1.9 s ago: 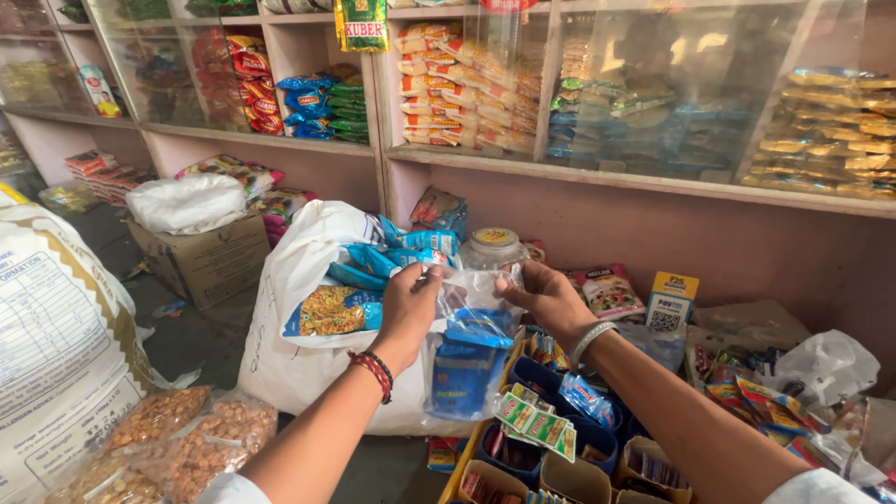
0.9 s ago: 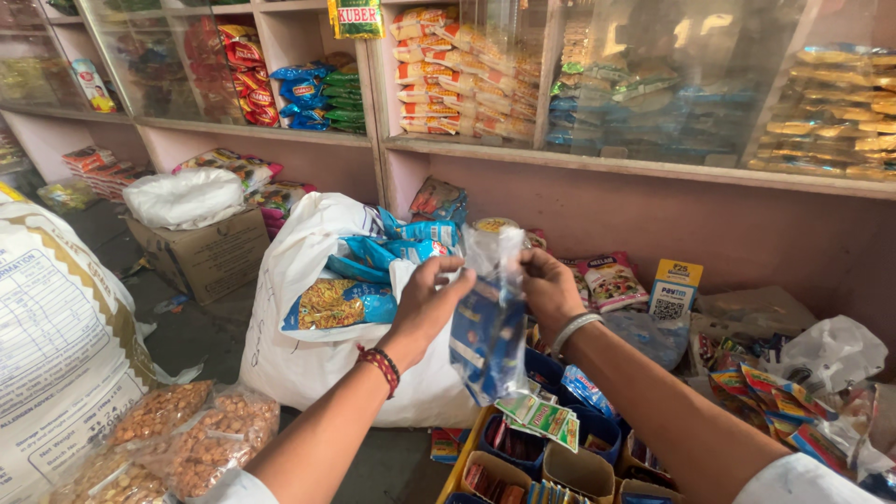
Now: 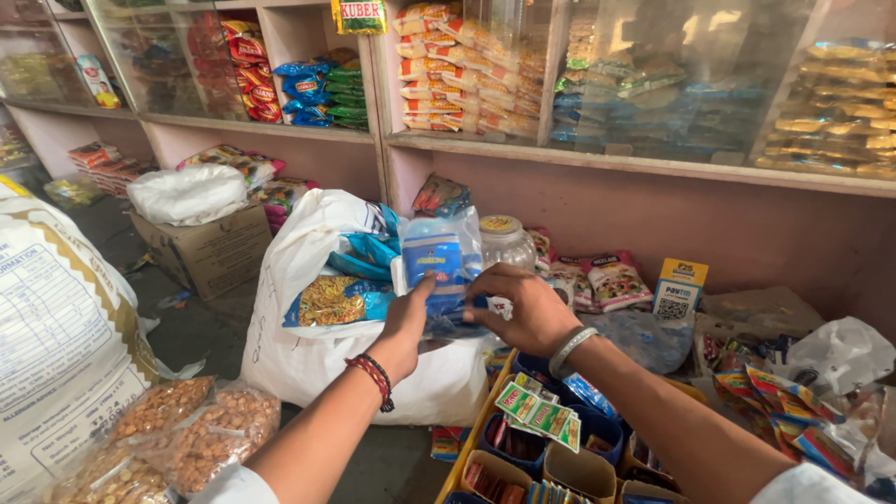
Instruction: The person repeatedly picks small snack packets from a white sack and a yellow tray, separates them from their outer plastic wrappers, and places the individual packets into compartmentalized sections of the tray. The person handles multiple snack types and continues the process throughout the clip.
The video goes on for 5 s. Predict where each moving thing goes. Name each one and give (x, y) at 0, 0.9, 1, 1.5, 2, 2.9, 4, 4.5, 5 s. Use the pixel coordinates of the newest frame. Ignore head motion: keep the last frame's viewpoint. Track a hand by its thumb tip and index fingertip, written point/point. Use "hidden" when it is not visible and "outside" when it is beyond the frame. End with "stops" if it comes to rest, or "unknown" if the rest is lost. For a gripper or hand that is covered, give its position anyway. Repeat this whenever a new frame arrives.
clear plastic bag of blue packets: (441, 273) (472, 286) (483, 285) (492, 367) (493, 378) (481, 347) (428, 313) (411, 327) (418, 397)
blue pouch wrapper: (435, 272) (468, 274) (483, 271) (497, 366) (492, 373) (492, 348) (423, 302) (417, 305) (368, 252)
left hand: (432, 275)/(445, 291) (458, 276)/(469, 293) (461, 276)/(472, 290) (480, 313)/(467, 254) (438, 271)/(436, 272) (438, 298)/(434, 291) (400, 254)/(396, 254) (405, 268)/(403, 265) (322, 194)/(322, 199)
right hand: (468, 320)/(471, 301) (468, 313)/(468, 300) (474, 311)/(482, 292) (483, 299)/(494, 292) (460, 285)/(478, 297) (473, 270)/(477, 276) (461, 312)/(467, 313) (415, 334)/(442, 269) (428, 379)/(437, 318)

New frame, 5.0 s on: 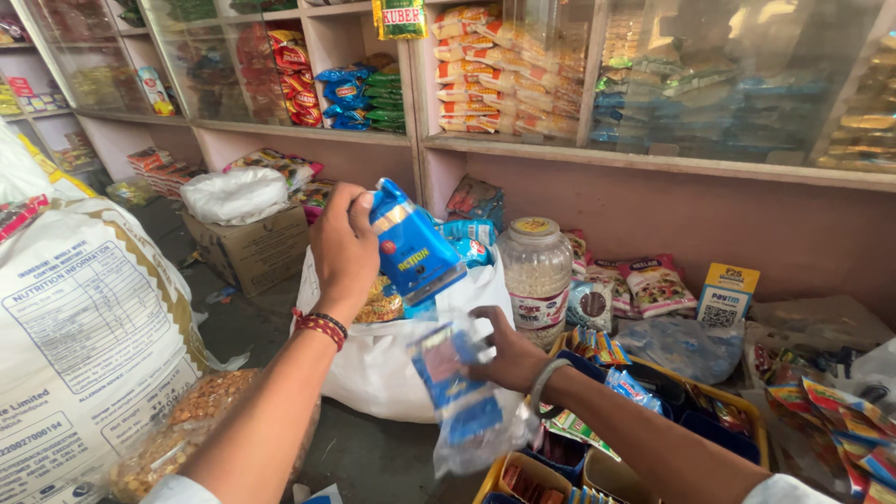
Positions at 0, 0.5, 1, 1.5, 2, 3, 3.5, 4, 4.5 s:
clear plastic bag of blue packets: (462, 392) (409, 461) stops
blue pouch wrapper: (413, 249) (462, 320) (474, 317) (504, 330) (505, 339) (520, 356) (521, 373) (451, 342) (484, 337)
left hand: (371, 193)/(370, 197) (466, 269)/(465, 271) (477, 265)/(472, 265) (489, 281)/(491, 269) (494, 294)/(498, 289) (510, 287)/(501, 289) (500, 291)/(498, 302) (441, 294)/(447, 304) (460, 283)/(461, 298)
right hand: (467, 376)/(476, 316) (490, 279)/(481, 265) (493, 296)/(511, 274) (511, 303)/(515, 290) (508, 295)/(520, 287) (509, 309)/(521, 308) (510, 322)/(497, 298) (472, 354)/(464, 344) (506, 314)/(505, 308)

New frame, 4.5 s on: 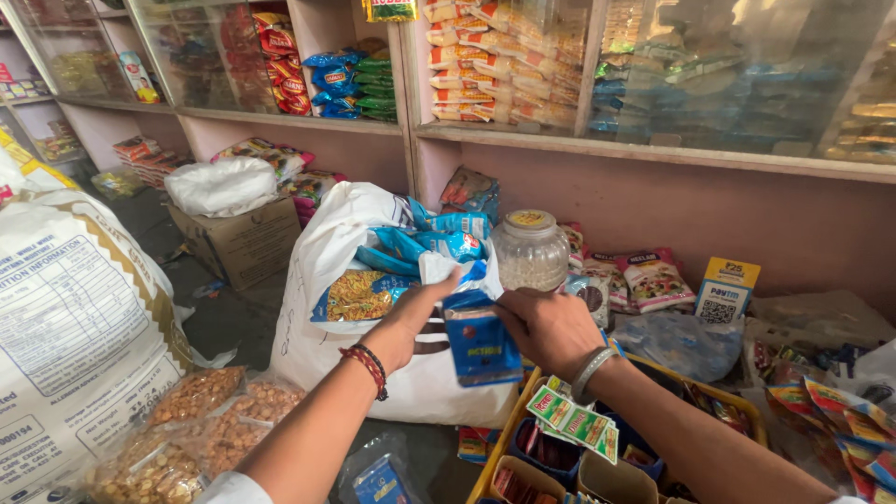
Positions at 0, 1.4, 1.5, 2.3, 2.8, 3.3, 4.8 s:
blue pouch wrapper: (480, 337) (520, 296) (510, 295) (573, 278) (561, 274) (520, 291) outside
long strip of purple and silver sachets: hidden (518, 333) (516, 333) (555, 332) (518, 300) (481, 306) (509, 291)
left hand: (455, 280)/(457, 296) (503, 290)/(485, 272) (500, 296)/(485, 294) (547, 303)/(537, 324) (516, 321)/(494, 315) (510, 322)/(485, 315) (474, 300)/(462, 297)
right hand: (503, 314)/(502, 308) (533, 308)/(528, 288) (528, 307)/(521, 282) (556, 278)/(562, 299) (547, 270)/(548, 260) (509, 288)/(505, 277) (524, 248)/(519, 243)

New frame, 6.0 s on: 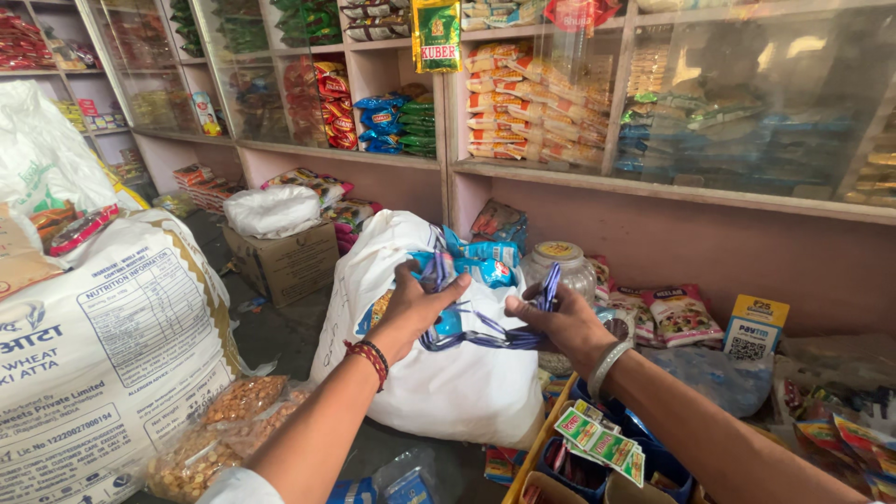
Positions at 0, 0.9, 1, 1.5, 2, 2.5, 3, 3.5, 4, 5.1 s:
long strip of purple and silver sachets: (497, 333) (520, 365) (514, 368) (462, 359) (501, 343) (520, 348) (496, 349) (501, 349) (498, 328) (498, 352)
left hand: (467, 281)/(423, 265) (469, 290)/(467, 293) (469, 289)/(466, 293) (407, 232)/(432, 272) (527, 360)/(481, 310) (501, 261)/(526, 286) (458, 233)/(465, 253) (436, 235)/(431, 265) (475, 235)/(478, 254) (386, 221)/(412, 236)
right hand: (510, 303)/(520, 305) (509, 303)/(524, 280) (508, 299)/(526, 282) (476, 339)/(475, 309) (518, 297)/(507, 293) (498, 321)/(486, 321) (492, 295)/(477, 317) (503, 297)/(482, 307) (495, 281)/(480, 305) (481, 288)/(468, 311)

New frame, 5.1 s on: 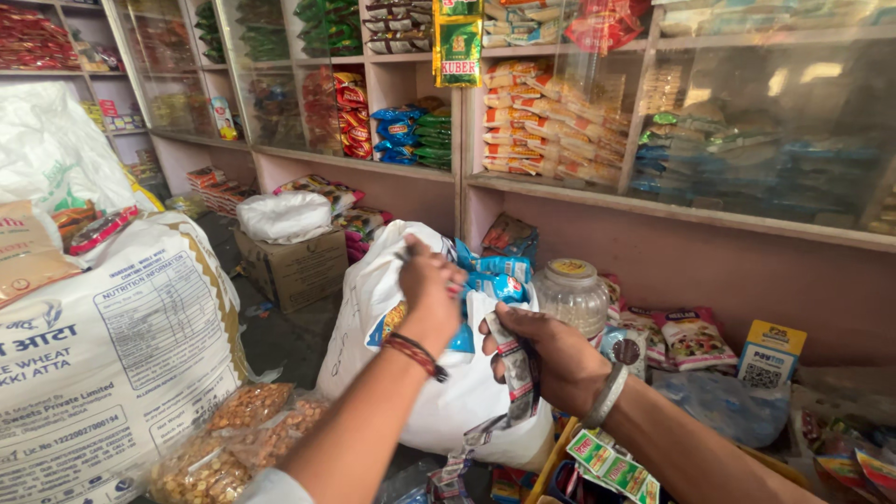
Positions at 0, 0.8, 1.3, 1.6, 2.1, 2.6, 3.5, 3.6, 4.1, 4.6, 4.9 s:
long strip of purple and silver sachets: (515, 371) (502, 366) (495, 356) (508, 364) (482, 343) (494, 341) (507, 353) (508, 355) (535, 347) (518, 355) (522, 363)
left hand: (406, 233)/(431, 249) (497, 245)/(506, 265) (456, 241)/(468, 262) (435, 222)/(453, 244) (464, 227)/(457, 243) (446, 194)/(462, 227) (437, 225)/(459, 250) (434, 230)/(454, 255) (531, 261)/(532, 289) (518, 249)/(501, 267) (512, 249)/(516, 268)
right hand: (502, 305)/(487, 329) (500, 308)/(484, 330) (505, 301)/(487, 315) (517, 289)/(504, 302) (486, 263)/(460, 281) (473, 259)/(457, 282) (496, 287)/(478, 296) (495, 285)/(477, 301) (543, 265)/(525, 272) (533, 282)/(503, 305) (509, 299)/(495, 328)

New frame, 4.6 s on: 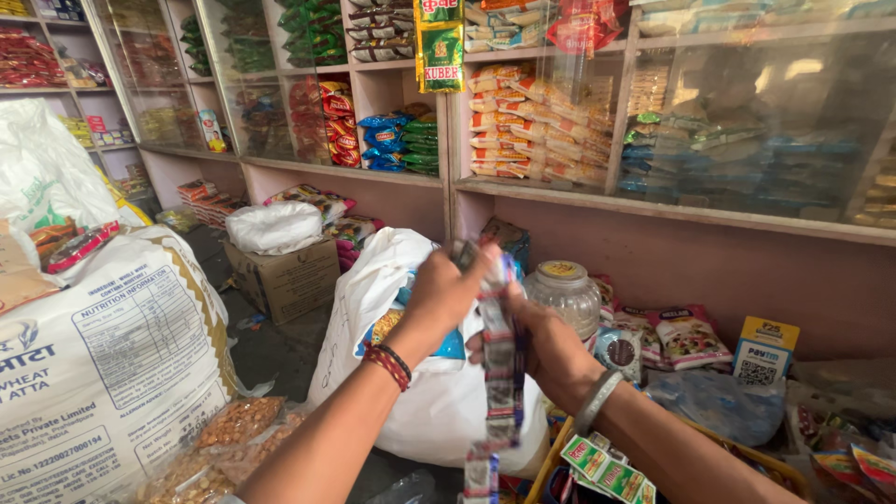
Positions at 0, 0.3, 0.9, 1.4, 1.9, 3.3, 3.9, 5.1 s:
long strip of purple and silver sachets: (501, 357) (505, 365) (505, 375) (504, 362) (498, 367) (517, 375) (522, 378) (514, 381)
left hand: (498, 250)/(482, 269) (491, 251)/(497, 269) (421, 225)/(437, 259) (486, 231)/(491, 258) (458, 238)/(470, 261) (466, 245)/(474, 268) (526, 297)/(512, 308) (477, 250)/(466, 273)
right hand: (513, 283)/(485, 307) (489, 301)/(477, 330) (489, 299)/(472, 326) (498, 303)/(482, 323) (494, 300)/(472, 326) (493, 314)/(486, 345) (525, 293)/(501, 308) (531, 304)/(515, 317)

